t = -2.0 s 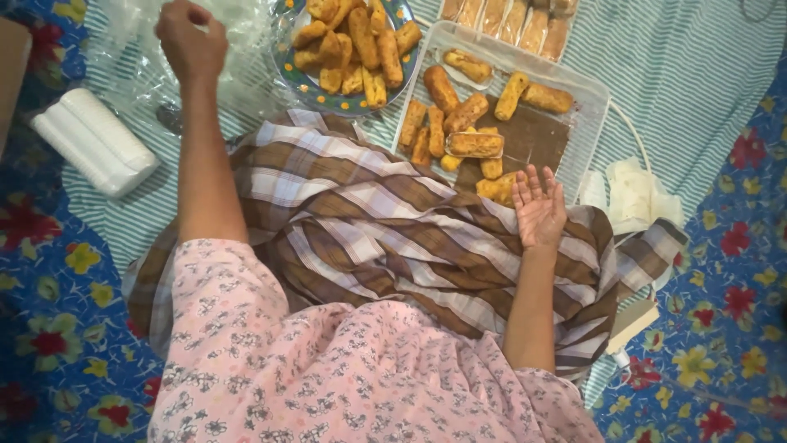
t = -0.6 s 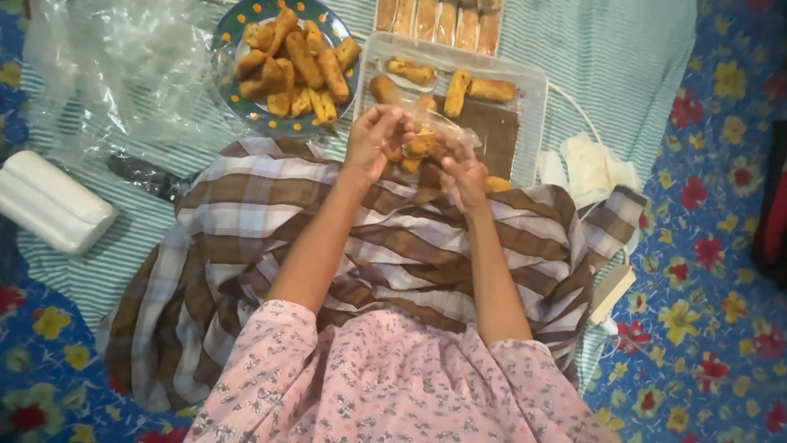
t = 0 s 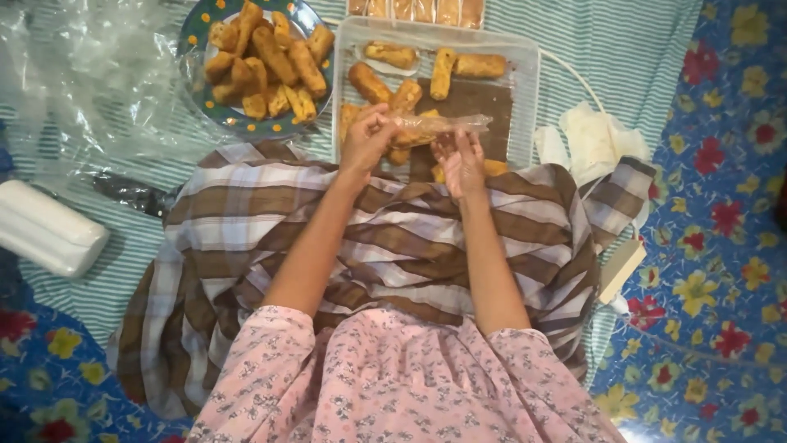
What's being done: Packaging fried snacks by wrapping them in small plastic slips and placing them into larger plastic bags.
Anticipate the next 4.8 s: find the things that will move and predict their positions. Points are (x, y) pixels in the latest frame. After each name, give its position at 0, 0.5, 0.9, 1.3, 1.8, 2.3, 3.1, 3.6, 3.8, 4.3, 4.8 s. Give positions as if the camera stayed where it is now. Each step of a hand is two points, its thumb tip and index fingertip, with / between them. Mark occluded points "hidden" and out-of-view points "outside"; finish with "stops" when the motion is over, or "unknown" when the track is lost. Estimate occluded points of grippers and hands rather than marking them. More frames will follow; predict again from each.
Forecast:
small clear plastic slip: (440, 126) (439, 124) (435, 127) (434, 128) (426, 131) (422, 130) stops
left hand: (396, 120)/(390, 128) (403, 126)/(398, 110) (407, 132)/(404, 117) (404, 140)/(400, 134) (396, 137)/(393, 137) (390, 133)/(386, 134) (385, 131)/(383, 133) (384, 134)/(382, 134) (386, 135)/(382, 135) (385, 132)/(382, 134) (382, 127)/(381, 130)
right hand: (460, 129)/(462, 127) (457, 129)/(460, 134) (451, 134)/(455, 139) (454, 135)/(455, 133) (454, 136)/(458, 129) (453, 139)/(465, 135) (443, 144)/(456, 121) (438, 153)/(450, 120) (436, 154)/(457, 116) (434, 153)/(452, 118) (438, 148)/(468, 112)

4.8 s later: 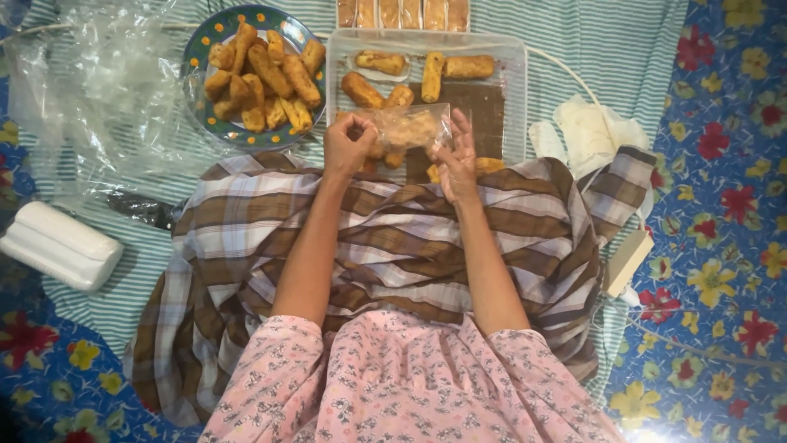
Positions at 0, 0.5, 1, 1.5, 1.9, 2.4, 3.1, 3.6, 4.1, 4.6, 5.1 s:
small clear plastic slip: (412, 126) (410, 130) (408, 129) (420, 127) (438, 132) (442, 136) (441, 142) (436, 142) (443, 145) stops
left hand: (373, 128)/(372, 131) (380, 130)/(378, 128) (372, 130)/(371, 130) (382, 130)/(382, 128) (399, 135)/(405, 133) (409, 149)/(410, 135) (403, 159)/(412, 148) (404, 152)/(409, 131) (408, 156)/(413, 137) (408, 156)/(414, 145) (414, 166)/(418, 160)
right hand: (430, 146)/(457, 109) (423, 152)/(441, 114) (425, 152)/(457, 109) (435, 147)/(446, 114) (460, 131)/(448, 110) (461, 130)/(445, 108) (468, 133)/(446, 112) (471, 132)/(451, 111) (484, 129)/(454, 110) stops

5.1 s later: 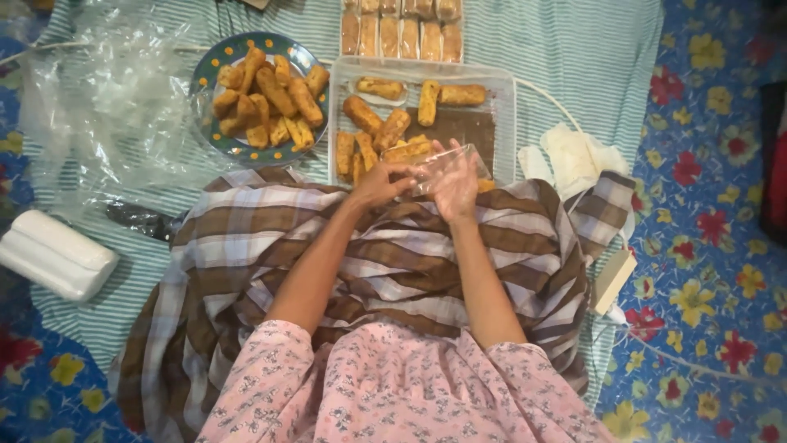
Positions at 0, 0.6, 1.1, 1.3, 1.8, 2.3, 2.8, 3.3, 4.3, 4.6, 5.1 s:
small clear plastic slip: (445, 169) (476, 183) (500, 204) (501, 208) (500, 222) (513, 217) (508, 207) (518, 213) (516, 195) (514, 188) (508, 173)
left hand: (415, 186)/(419, 180) (410, 185)/(413, 175) (387, 178)/(380, 166) (356, 178)/(344, 166) (216, 178)/(223, 173) (241, 172)/(247, 160) (230, 206)/(274, 184) (243, 316)/(299, 280) (170, 236)/(174, 229) (200, 217)/(202, 213) (203, 202)/(207, 203)
right hand: (480, 152)/(453, 137) (519, 172)/(500, 157) (545, 198)/(524, 185) (544, 201)/(524, 190) (547, 213)/(525, 201) (559, 209)/(537, 189) (549, 196)/(535, 178) (569, 200)/(547, 173) (558, 183)/(544, 167) (548, 176)/(536, 160) (546, 164)/(531, 149)

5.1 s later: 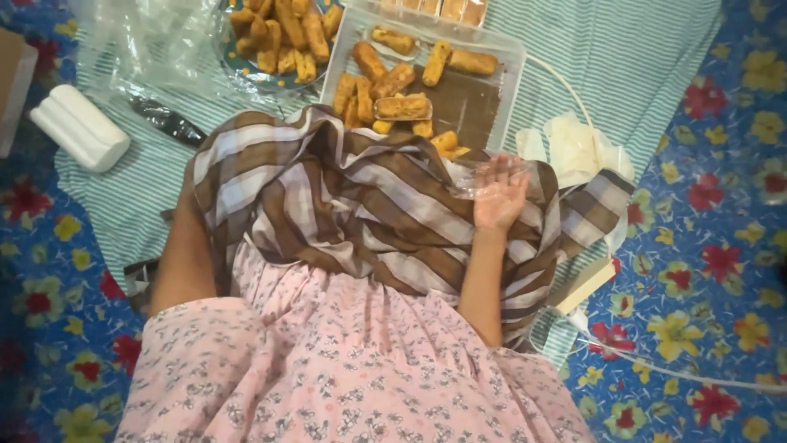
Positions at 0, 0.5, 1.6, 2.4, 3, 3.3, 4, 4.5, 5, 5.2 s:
left hand: (203, 139)/(209, 142) (380, 141)/(360, 108) (395, 191)/(387, 170) (408, 201)/(416, 180) (354, 159)/(348, 147) (353, 169)/(344, 157) (365, 151)/(357, 146) (395, 169)/(397, 161) stops
right hand: (531, 176)/(519, 158) (531, 172)/(518, 156) (521, 169)/(507, 156) (518, 171)/(503, 157) (516, 171)/(504, 157) (517, 169)/(504, 156) (518, 170)/(506, 156) (518, 170)/(506, 156) (522, 168)/(508, 154) (525, 158)/(511, 144)

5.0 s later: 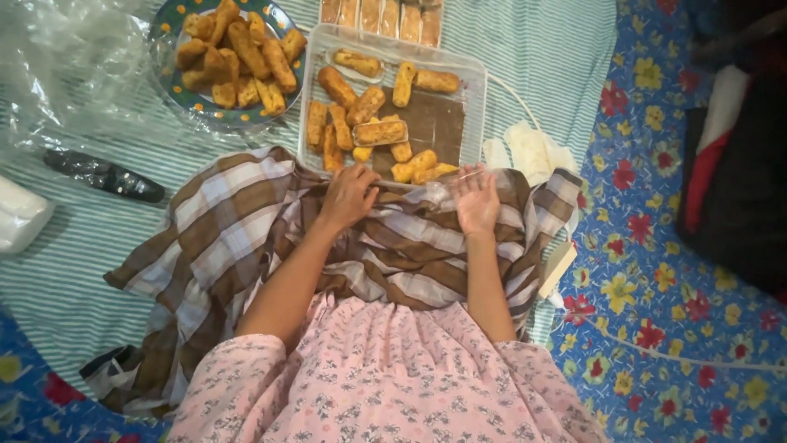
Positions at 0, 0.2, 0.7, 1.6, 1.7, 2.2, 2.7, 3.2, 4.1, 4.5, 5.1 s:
small clear plastic slip: (461, 188) (461, 178) (450, 161) (448, 158) (449, 158) (454, 151) (473, 126) (470, 135) (451, 139) (444, 145) (443, 147)
golden fried snack stick: (379, 132) (379, 132) (379, 132) (389, 130) (389, 130) (383, 142) (411, 157) (411, 164) (417, 160) (416, 158) (427, 154)
left hand: (376, 191)/(379, 180) (377, 190)/(380, 179) (385, 172)/(385, 165) (380, 139)/(383, 123) (381, 141)/(383, 124) (379, 157)/(372, 141) (404, 174)/(402, 149) (406, 177)/(405, 155) (414, 177)/(412, 153) (416, 174)/(412, 152) (418, 178)/(413, 144)
right hand: (496, 175)/(481, 163) (496, 165)/(481, 153) (486, 147)/(466, 132) (485, 146)/(462, 131) (485, 146)/(463, 131) (495, 141)/(475, 128) (512, 111)/(494, 97) (500, 116)/(480, 100) (452, 136)/(447, 117) (433, 141)/(432, 125) (448, 138)/(450, 124)

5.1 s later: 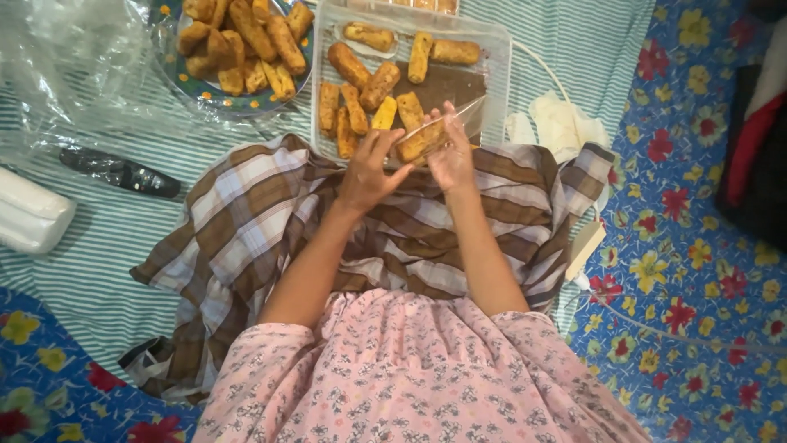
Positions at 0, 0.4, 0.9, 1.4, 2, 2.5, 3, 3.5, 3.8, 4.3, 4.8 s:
small clear plastic slip: (440, 130) (450, 128) (448, 130) (446, 134) (445, 134) (449, 132) stops
golden fried snack stick: (422, 140) (431, 142) (438, 140) (437, 143) (433, 148) (436, 142) stops
left hand: (412, 167)/(405, 132) (409, 165)/(409, 145) (412, 168)/(408, 151) (413, 172)/(409, 144) (418, 182)/(420, 145) (414, 175)/(422, 157) (418, 168)/(417, 138) (414, 164)/(414, 149) (410, 162)/(412, 156) (411, 165)/(404, 157) (413, 164)/(399, 144)
right hand: (447, 119)/(449, 102) (454, 120)/(457, 97) (438, 131)/(447, 105) (437, 134)/(442, 108) (456, 128)/(436, 113) (497, 111)/(468, 86) (462, 121)/(463, 94) (472, 116)/(470, 89) (444, 128)/(462, 94) (418, 143)/(442, 110) (404, 152)/(435, 107)

